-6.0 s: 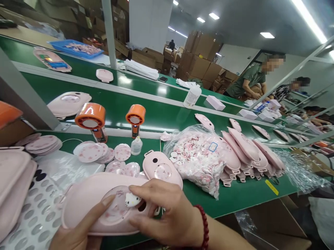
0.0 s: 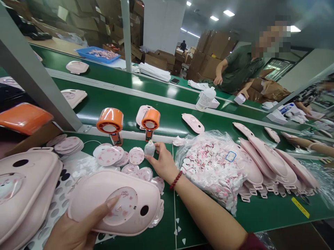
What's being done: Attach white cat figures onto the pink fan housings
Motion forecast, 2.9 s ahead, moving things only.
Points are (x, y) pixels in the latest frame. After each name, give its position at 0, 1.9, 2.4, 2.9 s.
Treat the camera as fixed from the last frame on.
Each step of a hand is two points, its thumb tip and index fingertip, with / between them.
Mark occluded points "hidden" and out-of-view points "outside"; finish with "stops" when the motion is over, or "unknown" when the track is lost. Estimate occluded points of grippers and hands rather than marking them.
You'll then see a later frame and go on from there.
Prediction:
pink fan housing: (114, 203) hidden hidden (141, 192)
small translucent glue bottle: (150, 149) (158, 148) stops
white cat figure: hidden hidden (188, 157) (159, 190)
right hand: (146, 157)/(152, 147) (152, 156)/(159, 142) (186, 163)/(187, 166) (162, 193)/(154, 185)

